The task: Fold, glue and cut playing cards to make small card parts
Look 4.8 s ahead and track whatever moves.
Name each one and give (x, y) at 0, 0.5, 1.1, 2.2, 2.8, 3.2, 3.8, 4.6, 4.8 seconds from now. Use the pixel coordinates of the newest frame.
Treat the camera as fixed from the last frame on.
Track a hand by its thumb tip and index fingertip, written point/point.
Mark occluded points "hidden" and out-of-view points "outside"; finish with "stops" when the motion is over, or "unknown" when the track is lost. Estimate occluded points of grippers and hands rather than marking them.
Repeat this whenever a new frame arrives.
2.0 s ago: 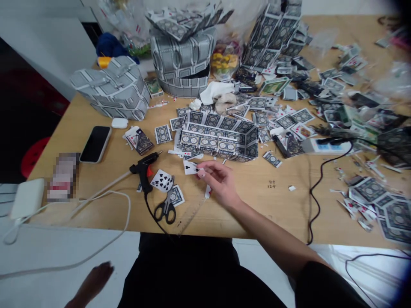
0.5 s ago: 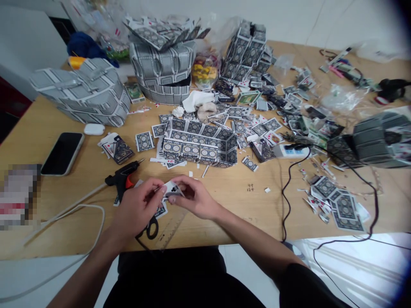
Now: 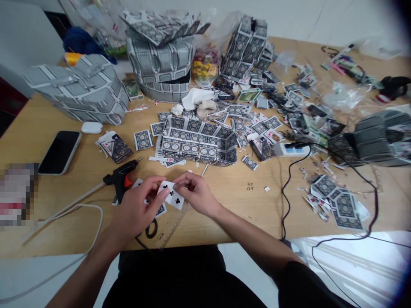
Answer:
cut five of clubs playing card: (171, 195) (172, 200) (173, 201) (173, 202) (170, 202) (168, 207) (172, 205) (171, 207) (168, 212)
left hand: (167, 190)/(165, 182) (166, 193)/(166, 188) (164, 192)/(166, 192) (166, 190)/(165, 189) (163, 191)/(162, 187) (166, 194)/(162, 202) (168, 193)/(165, 203) (168, 194)/(167, 200) (168, 196)/(166, 204)
right hand: (170, 189)/(173, 186) (170, 196)/(173, 190) (173, 188)/(171, 188) (167, 196)/(168, 194) (168, 197)/(170, 193) (171, 195)/(169, 194) (170, 193)/(173, 194) (168, 196)/(173, 196) (166, 200)/(176, 200)

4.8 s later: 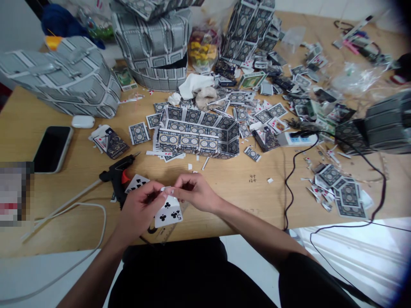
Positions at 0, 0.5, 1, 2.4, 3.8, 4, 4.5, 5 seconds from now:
cut five of clubs playing card: (168, 209) (166, 212) (164, 212) (165, 220) (172, 191) (173, 188) (170, 189) (172, 192)
left hand: (167, 192)/(165, 199) (168, 194)/(165, 201) (166, 194)/(163, 200) (170, 202)/(165, 209) (164, 175)/(157, 193) (169, 173)/(164, 185) (166, 175)/(163, 183) (170, 178)/(166, 186)
right hand: (164, 197)/(176, 196) (165, 201)/(181, 204) (161, 204)/(182, 206) (163, 207)/(179, 211) (173, 178)/(184, 191) (176, 175)/(186, 187) (173, 176)/(180, 185) (173, 178)/(179, 186)

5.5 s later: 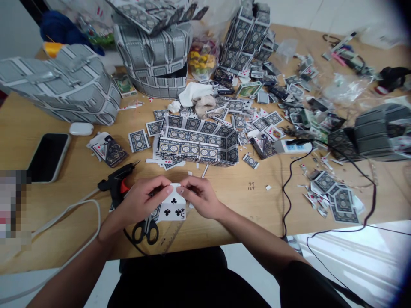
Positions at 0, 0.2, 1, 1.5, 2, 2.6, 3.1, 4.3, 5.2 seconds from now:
cut five of clubs playing card: (173, 204) (173, 204) (182, 183) (173, 186) (175, 185) (171, 192) stops
left hand: (171, 188)/(169, 196) (171, 188)/(169, 197) (172, 191)/(173, 187) (173, 187)/(170, 180) (173, 184)/(172, 174) (166, 200)/(172, 196) (121, 196)/(113, 208) (121, 194)/(114, 201) (122, 198)/(123, 190)
right hand: (175, 190)/(180, 196) (174, 192)/(180, 196) (181, 176)/(184, 182) (175, 186)/(180, 190) (178, 182)/(180, 187) (171, 200)/(175, 186) (172, 192)/(178, 181) stops

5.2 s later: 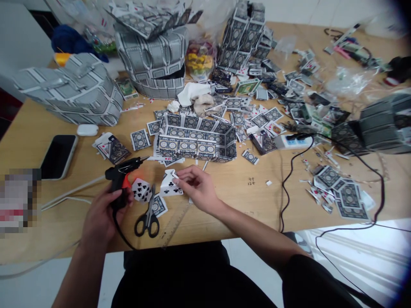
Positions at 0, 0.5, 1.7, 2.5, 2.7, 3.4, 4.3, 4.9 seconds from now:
cut five of clubs playing card: (170, 184) (173, 179) (177, 176) stops
black hot glue gun with red trigger: (119, 174) (135, 163) (142, 168) stops
left hand: (125, 192)/(125, 185) (146, 184)/(143, 176) (147, 173)/(155, 182) (151, 174)/(156, 183) (150, 174)/(156, 184) (151, 174)/(154, 185) (149, 175)/(152, 186) (148, 176)/(150, 187)
right hand: (171, 183)/(177, 176) (174, 178)/(179, 172) (182, 169)/(182, 171) (181, 168)/(183, 170) (182, 167)/(183, 170) (181, 169)/(183, 170) stops

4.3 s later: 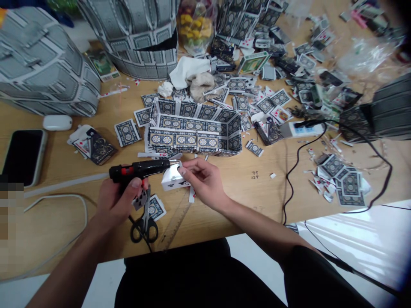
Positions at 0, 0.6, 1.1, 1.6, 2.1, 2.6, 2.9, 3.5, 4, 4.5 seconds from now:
cut five of clubs playing card: (173, 177) (173, 177) (173, 176) (172, 174) (172, 185) (169, 198) stops
black hot glue gun with red trigger: (132, 173) (133, 172) (133, 172) (136, 173) (113, 164) (133, 172) (135, 172) (139, 173) stops
left hand: (139, 178)/(145, 189) (139, 179)/(143, 190) (139, 179)/(141, 190) (143, 180)/(147, 183) (128, 171)/(139, 175) (159, 187)/(155, 184) (162, 187)/(155, 185) (163, 190)/(159, 189) (163, 191)/(156, 188) (162, 189)/(154, 187)
right hand: (177, 170)/(179, 170) (178, 171)/(179, 169) (178, 171)/(179, 168) (178, 172)/(179, 167) (171, 182)/(179, 178) (166, 196)/(176, 191) (166, 195)/(177, 193) (168, 192)/(177, 202) (170, 189)/(186, 202) (170, 190)/(178, 200)

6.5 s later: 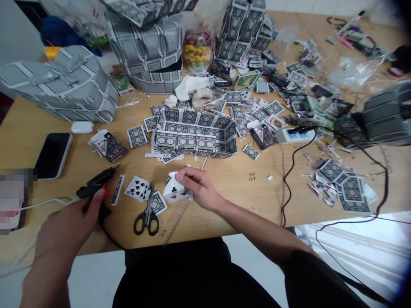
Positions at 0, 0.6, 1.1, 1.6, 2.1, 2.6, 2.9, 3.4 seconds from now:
cut five of clubs playing card: (175, 188) (186, 181) (182, 186) (177, 193) (179, 186) stops
left hand: (106, 193)/(93, 215) (172, 178)/(178, 169) (165, 169)/(164, 178) (149, 159)/(151, 168) (163, 169)/(161, 182) (159, 169)/(170, 169) (148, 164)/(154, 176) (144, 163)/(158, 167)
right hand: (174, 176)/(177, 185) (183, 169)/(185, 177) (178, 171)/(183, 182) (174, 179)/(179, 188) (178, 172)/(183, 183) stops

